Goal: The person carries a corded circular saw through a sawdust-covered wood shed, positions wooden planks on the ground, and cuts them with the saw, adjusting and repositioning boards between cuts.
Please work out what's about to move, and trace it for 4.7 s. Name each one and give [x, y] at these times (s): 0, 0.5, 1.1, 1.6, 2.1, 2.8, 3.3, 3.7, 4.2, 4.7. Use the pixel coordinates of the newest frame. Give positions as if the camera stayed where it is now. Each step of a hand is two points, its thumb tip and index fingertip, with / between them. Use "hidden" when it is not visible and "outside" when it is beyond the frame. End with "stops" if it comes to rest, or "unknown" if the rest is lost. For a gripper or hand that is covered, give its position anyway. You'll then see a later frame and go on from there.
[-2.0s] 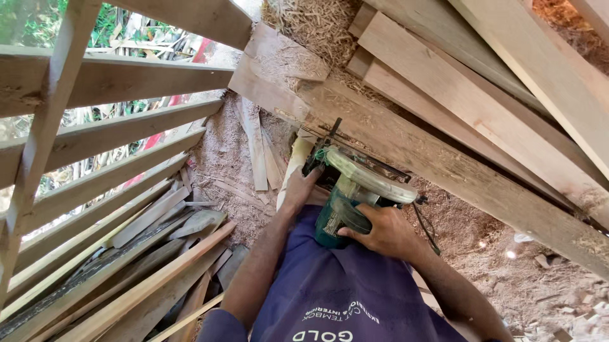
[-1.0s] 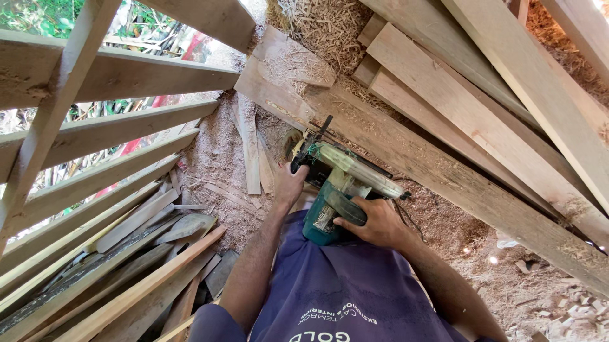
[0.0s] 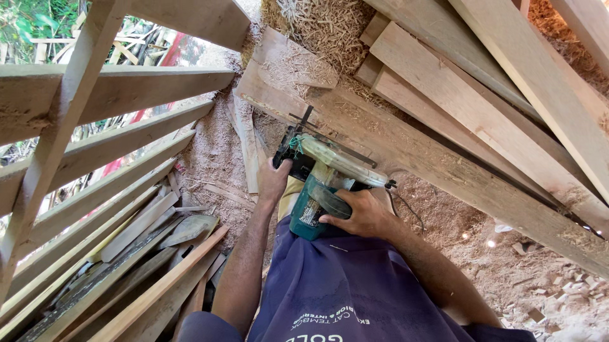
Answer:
green corded circular saw: [326, 179] [310, 176] [278, 170] [475, 239] [457, 262] [461, 247] [434, 221] [382, 200] [359, 192] [351, 188]
left hand: [288, 160]/[285, 169] [272, 160]/[270, 170] [239, 157]/[236, 162] [309, 137]/[308, 148] [309, 135]/[306, 142] [304, 132]/[307, 138] [324, 141]/[323, 152] [320, 151]/[312, 166] [320, 172]/[315, 177] [312, 169]/[308, 179]
right hand: [324, 223]/[335, 202] [306, 222]/[317, 199] [290, 224]/[296, 200] [450, 270]/[461, 265] [439, 290]/[447, 283] [445, 280]/[455, 271] [423, 259]/[435, 246] [382, 246]/[389, 224] [359, 238]/[368, 221] [351, 232]/[360, 215]

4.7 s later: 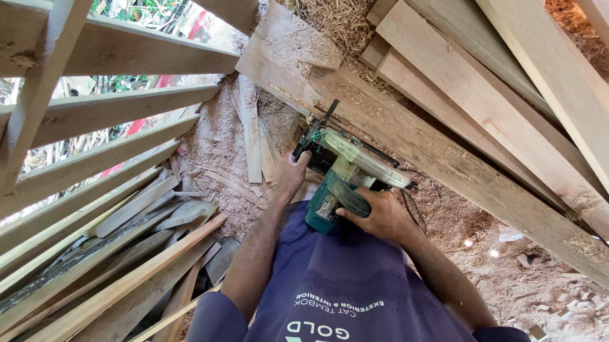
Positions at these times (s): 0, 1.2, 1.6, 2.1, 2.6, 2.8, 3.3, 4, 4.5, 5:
green corded circular saw: [345, 173] [298, 155] [272, 141] [476, 231] [513, 238] [513, 219] [492, 190] [485, 183] [486, 197] [500, 222]
short pale plank with slotted end: hidden hidden hidden [324, 120] [300, 150] [290, 164] [279, 198] [265, 195] [269, 180] [303, 128]
left hand: [307, 152]/[304, 163] [258, 133]/[253, 149] [222, 127]/[225, 142] [346, 116]/[332, 139] [305, 195]/[293, 182] [294, 227]/[279, 214] [279, 265]/[265, 258] [263, 271]/[252, 264] [275, 220]/[260, 214] [305, 129]/[305, 135]
right hand: [341, 215]/[352, 200] [283, 197]/[297, 174] [272, 193]/[282, 174] [454, 263]/[471, 259] [501, 261]/[513, 259] [499, 245]/[513, 242] [486, 219]/[506, 211] [480, 211]/[500, 203] [476, 224]/[494, 214] [485, 247]/[499, 248]

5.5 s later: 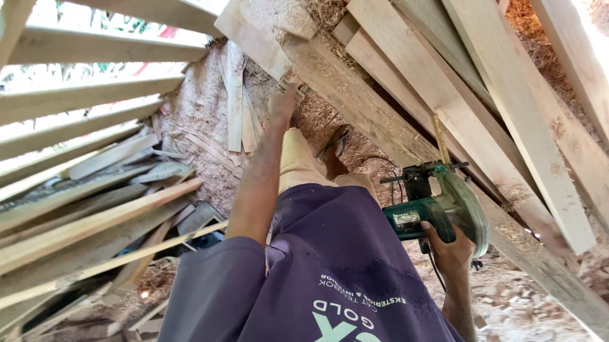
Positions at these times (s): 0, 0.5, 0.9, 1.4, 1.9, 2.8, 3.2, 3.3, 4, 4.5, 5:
green corded circular saw: [438, 207] [375, 162] [314, 157] [301, 148] [289, 142] [276, 135] [265, 127] [263, 126] [328, 150] [409, 232] [393, 204]
short pale plank with slotted end: [294, 87] [290, 96] [288, 103] stops
left hand: [296, 73]/[295, 88] [278, 88]/[283, 104] [281, 130]/[279, 138] [264, 127]/[264, 134] [250, 123]/[248, 131] [235, 113]/[231, 124] [227, 105]/[225, 117] [225, 102]/[223, 115] [240, 100]/[249, 117] [285, 105]/[283, 98] [282, 105]/[296, 94]
right hand: [425, 223]/[436, 225] [357, 200]/[369, 190] [294, 185]/[311, 175] [279, 180]/[297, 168] [269, 176]/[284, 162] [251, 170]/[268, 157] [239, 163]/[258, 149] [236, 163]/[254, 149] [309, 196]/[326, 186] [389, 248]/[398, 246] [367, 231]/[382, 227]

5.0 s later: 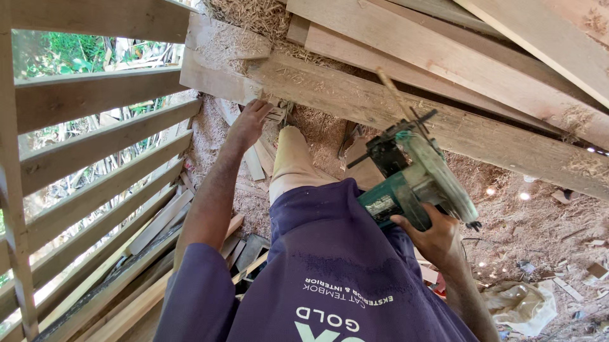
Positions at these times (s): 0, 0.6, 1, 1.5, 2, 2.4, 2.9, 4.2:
green corded circular saw: [415, 181] [329, 157] [317, 154] [299, 155] [281, 155] [266, 155] [231, 149] [413, 109]
short pale plank with slotted end: [276, 113] [270, 115] [270, 115] hidden hidden hidden hidden [246, 137]
left hand: [267, 121]/[275, 105] [281, 150]/[279, 147] [278, 148]/[280, 154] [260, 150]/[263, 155] [240, 153]/[244, 158] [227, 152]/[231, 162] [193, 148]/[199, 150] [290, 195]/[269, 195]
right hand: [394, 220]/[412, 209] [316, 205]/[330, 182] [302, 198]/[318, 179] [285, 198]/[299, 178] [266, 201]/[282, 182] [251, 203]/[264, 181] [226, 201]/[239, 179] [410, 140]/[426, 121]

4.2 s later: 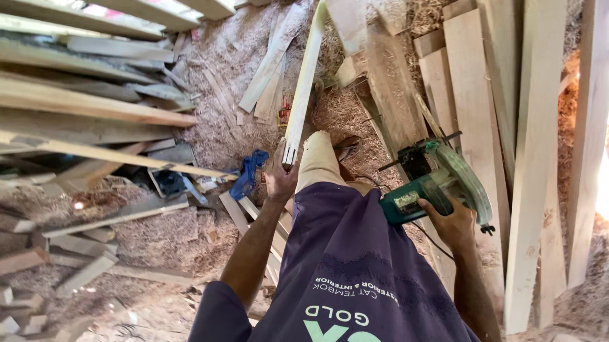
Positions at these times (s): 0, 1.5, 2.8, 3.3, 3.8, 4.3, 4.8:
green corded circular saw: [438, 185] [423, 168] [411, 185] [410, 189] [414, 186] [418, 186] [376, 167]
short pale plank with slotted end: [304, 84] [281, 180] [354, 78] [344, 84] [346, 90] [357, 91] [349, 86]
left hand: [298, 158]/[281, 142] [296, 159]/[299, 166] [368, 76]/[340, 74] [345, 84]/[339, 89] [362, 75]/[348, 79] [364, 75]/[355, 78] [335, 97]/[331, 108]
right hand: [420, 202]/[434, 199] [410, 195]/[419, 196] [396, 211]/[404, 209] [394, 216]/[402, 207] [394, 210]/[403, 201] [395, 205]/[406, 197] [355, 191]/[371, 184]

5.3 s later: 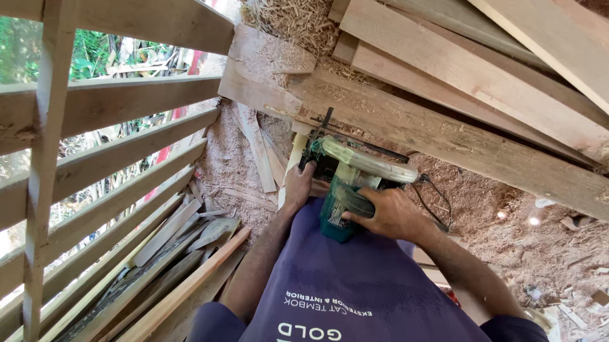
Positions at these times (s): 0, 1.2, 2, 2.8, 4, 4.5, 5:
green corded circular saw: [352, 177] [329, 170] [308, 166] [264, 153] [441, 236] [415, 207] [354, 178]
left hand: [312, 162]/[312, 171] [290, 153]/[290, 166] [271, 152]/[272, 165] [222, 143]/[223, 157] [305, 139]/[315, 131] [304, 134]/[311, 113] [314, 161]/[314, 165]
right hand: [346, 218]/[359, 199] [321, 206]/[335, 189] [297, 207]/[314, 188] [260, 202]/[274, 181] [425, 276]/[435, 267] [401, 250]/[414, 238] [343, 220]/[357, 202]

